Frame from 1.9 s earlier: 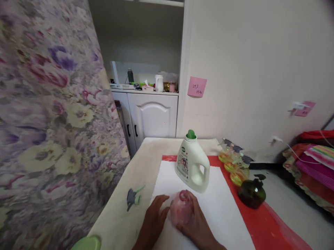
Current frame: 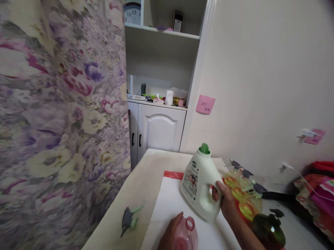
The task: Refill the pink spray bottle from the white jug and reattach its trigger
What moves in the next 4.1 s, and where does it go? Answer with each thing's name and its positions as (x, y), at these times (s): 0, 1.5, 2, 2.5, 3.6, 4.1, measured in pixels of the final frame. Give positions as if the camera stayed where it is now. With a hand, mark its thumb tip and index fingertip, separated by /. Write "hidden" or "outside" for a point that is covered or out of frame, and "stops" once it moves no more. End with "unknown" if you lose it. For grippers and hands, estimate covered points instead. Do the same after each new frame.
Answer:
pink spray bottle: (186, 235) (186, 246) outside stops
white jug with green spout: (201, 185) hidden hidden hidden (249, 248) (252, 247)
left hand: (185, 247)/(181, 216) (194, 226)/(197, 223) (193, 226)/(197, 225) stops

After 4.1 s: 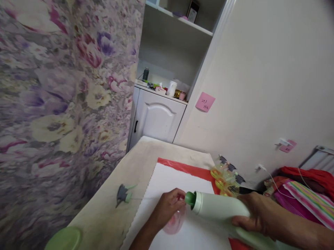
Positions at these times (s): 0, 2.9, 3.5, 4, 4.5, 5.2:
white jug with green spout: (230, 217) (240, 217) (241, 217) (242, 217) (244, 217) (245, 217)

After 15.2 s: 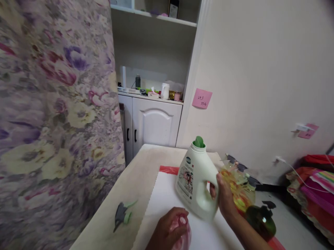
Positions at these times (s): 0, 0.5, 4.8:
pink spray bottle: (180, 235) (180, 228) (178, 237)
white jug with green spout: (197, 181) (188, 177) (188, 176)
left hand: (187, 226)/(188, 217) (185, 233)/(186, 215) unknown
right hand: (218, 174)/(215, 194) (205, 174)/(201, 190) outside/(182, 219)

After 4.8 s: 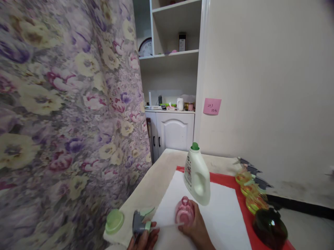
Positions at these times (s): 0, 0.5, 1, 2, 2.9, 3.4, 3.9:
pink spray bottle: (184, 212) (201, 239) (200, 237) (202, 240) stops
grey and green spray trigger: hidden (151, 219) (173, 210) (203, 213) (203, 212) (205, 213) (206, 216)
right hand: (183, 227)/(189, 202) (198, 234)/(205, 220) outside/(205, 222) outside/(205, 222) outside/(204, 221) (196, 245)/(205, 221) outside/(204, 221)

